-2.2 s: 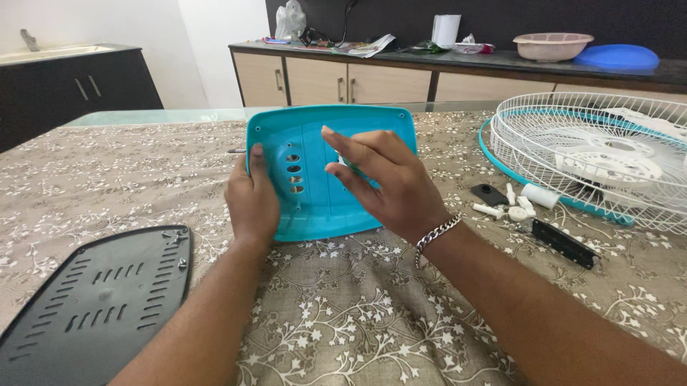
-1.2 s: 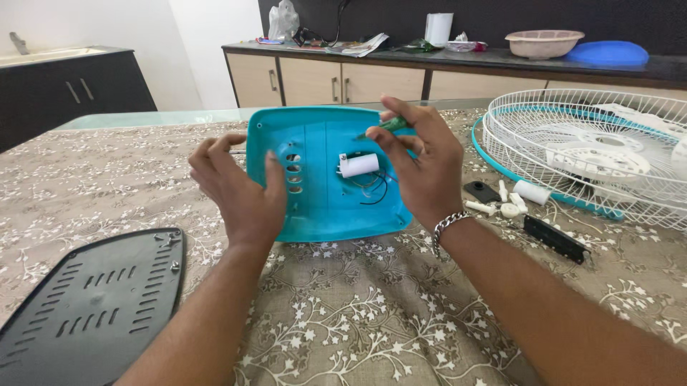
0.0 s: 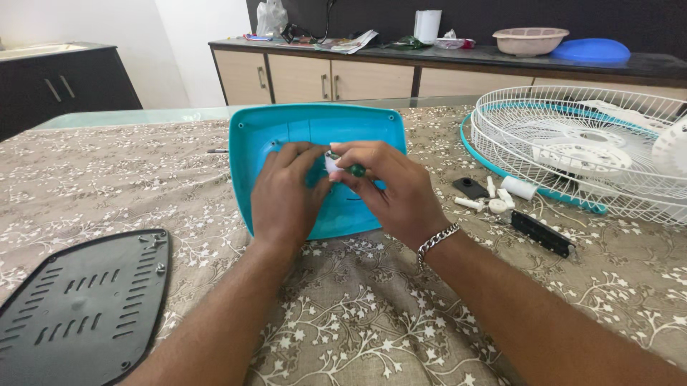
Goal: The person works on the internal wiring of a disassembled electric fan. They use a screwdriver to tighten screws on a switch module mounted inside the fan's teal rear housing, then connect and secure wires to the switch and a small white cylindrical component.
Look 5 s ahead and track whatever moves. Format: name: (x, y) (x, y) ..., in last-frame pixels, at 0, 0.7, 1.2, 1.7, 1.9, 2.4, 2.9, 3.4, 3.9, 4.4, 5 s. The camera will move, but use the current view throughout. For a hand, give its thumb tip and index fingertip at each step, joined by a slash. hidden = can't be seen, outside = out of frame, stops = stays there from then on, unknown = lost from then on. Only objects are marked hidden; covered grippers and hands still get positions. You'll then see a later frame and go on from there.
green-handled screwdriver: (350, 166) (350, 175) (350, 181) (349, 174) (348, 170) (346, 163) (468, 194) (455, 223) (443, 239) stops
left hand: (333, 177)/(326, 148) (334, 175)/(326, 153) (332, 181)/(327, 153) (336, 174)/(328, 156) (330, 180)/(326, 150) (333, 178)/(326, 149) (195, 145)/(177, 144) (213, 179)/(184, 172) (162, 263)/(150, 248) (166, 263)/(163, 263) (187, 220)/(173, 203)
right hand: (340, 177)/(344, 160) (335, 177)/(320, 156) (333, 185)/(330, 154) (344, 185)/(312, 162) (348, 189)/(313, 169) (344, 167)/(341, 134) (443, 147)/(442, 153) (429, 210)/(434, 206) (418, 206)/(432, 190) (419, 210)/(426, 206) (512, 224)/(539, 205)

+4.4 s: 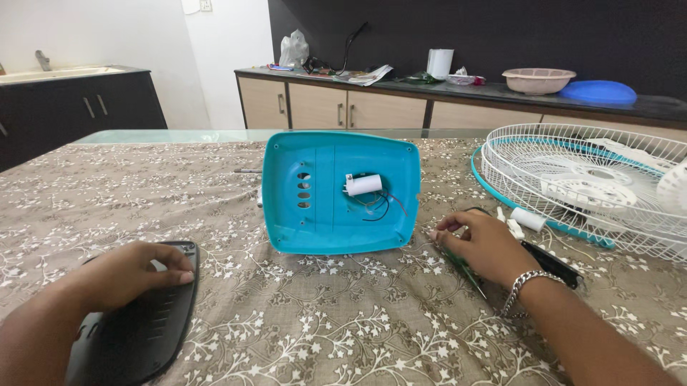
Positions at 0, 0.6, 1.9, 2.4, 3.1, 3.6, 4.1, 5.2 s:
teal plastic fan housing: (340, 192) (340, 192) (366, 193) stops
black switch module: (552, 265) (556, 268) (341, 198) (335, 195) (330, 192) stops
left hand: (193, 276)/(189, 276) (218, 235)/(203, 220) (305, 184)/(321, 186) (336, 213)/(322, 187) (325, 203)/(321, 187) (290, 184)/(273, 179) (195, 264)/(184, 258) (221, 192)/(221, 202)
right hand: (435, 237)/(441, 232) (524, 254)/(551, 237) (331, 195)/(338, 182) (329, 195)/(339, 185) (334, 209)/(339, 194) (340, 206)/(344, 196) (343, 209)/(348, 206) (337, 206)/(344, 194)

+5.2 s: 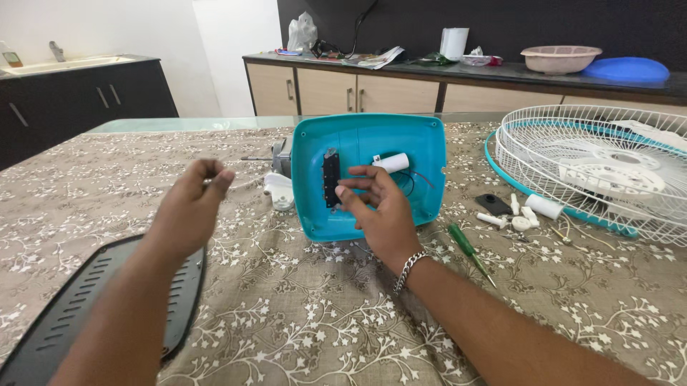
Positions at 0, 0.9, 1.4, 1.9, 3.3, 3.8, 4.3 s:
small metal screw: (227, 168) (346, 181) hidden hidden (339, 202) stops
left hand: (226, 177)/(227, 187) (350, 185)/(345, 178) (339, 168)/(319, 141) (334, 160)/(321, 151) (334, 161)/(320, 150) (336, 171)/(320, 149) (337, 166)/(323, 149)
right hand: (343, 191)/(350, 179) (365, 182)/(349, 178) (355, 193)/(348, 183) (341, 204)/(342, 183) (346, 197)/(343, 198) (343, 204)/(337, 204) (343, 199)/(341, 199)

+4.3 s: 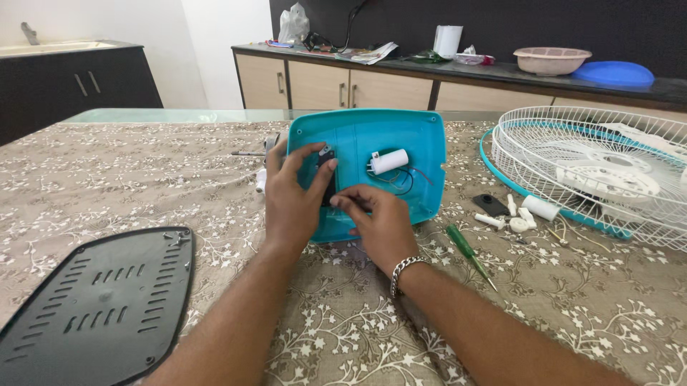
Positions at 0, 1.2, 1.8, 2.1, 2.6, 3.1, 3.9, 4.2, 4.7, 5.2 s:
small metal screw: (333, 204) (326, 151) (322, 149) (324, 148) (323, 149) (326, 149) hidden hidden hidden hidden
right hand: (338, 198)/(336, 198) (333, 153)/(329, 149) (325, 146)/(327, 144) (330, 149)/(331, 150) (327, 148)/(325, 145) (337, 152)/(334, 149) (319, 149)/(325, 147) (318, 149)/(326, 150) (320, 149)/(328, 148) (320, 151)/(337, 153)

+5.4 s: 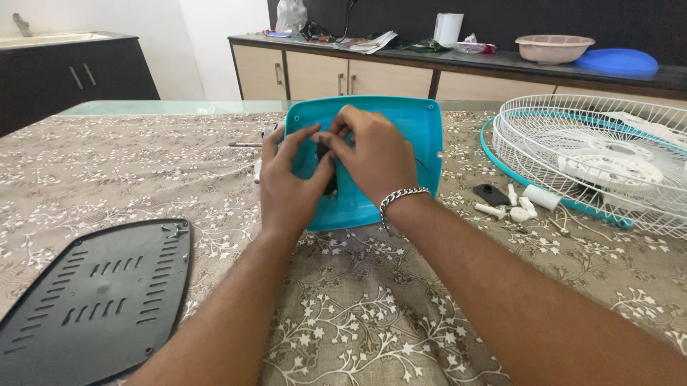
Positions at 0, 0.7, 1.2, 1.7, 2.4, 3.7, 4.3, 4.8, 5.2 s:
green-handled screwdriver: hidden (459, 235) (465, 244) (437, 186) (355, 127) (352, 138) (342, 142) (344, 140) hidden
left hand: (328, 159)/(313, 128) (330, 146)/(321, 135) (336, 144)/(323, 126) (326, 143)/(321, 129) (330, 148)/(316, 134) (327, 147)/(316, 131) stops
right hand: (319, 139)/(338, 140) (389, 153)/(402, 171) (453, 256)/(473, 250) (434, 199)/(430, 200) (339, 132)/(344, 115) (339, 144)/(345, 128) (329, 147)/(340, 133) (329, 147)/(338, 130) (328, 145)/(313, 111)

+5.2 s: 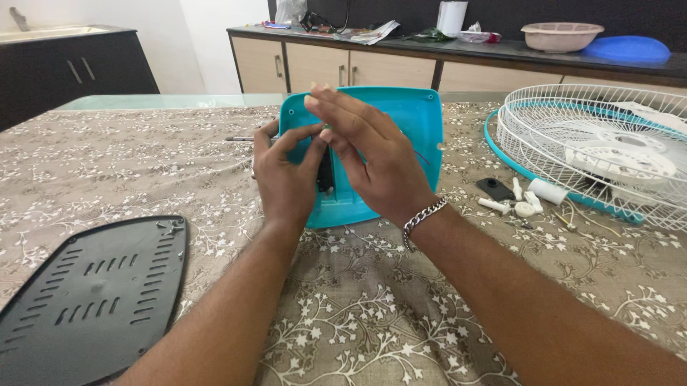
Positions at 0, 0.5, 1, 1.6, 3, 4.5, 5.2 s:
green-handled screwdriver: hidden hidden hidden hidden hidden (365, 176) (362, 207)
left hand: (324, 138)/(316, 126) (322, 141)/(310, 127) (324, 142)/(308, 126) (321, 149)/(308, 128) (325, 146)/(311, 129) (215, 177)/(204, 176) (179, 255)/(183, 244)
right hand: (326, 136)/(310, 100) (313, 138)/(298, 102) (320, 146)/(303, 118) (319, 143)/(297, 111) (320, 150)/(298, 127) (349, 182)/(345, 165) (338, 216)/(347, 206)

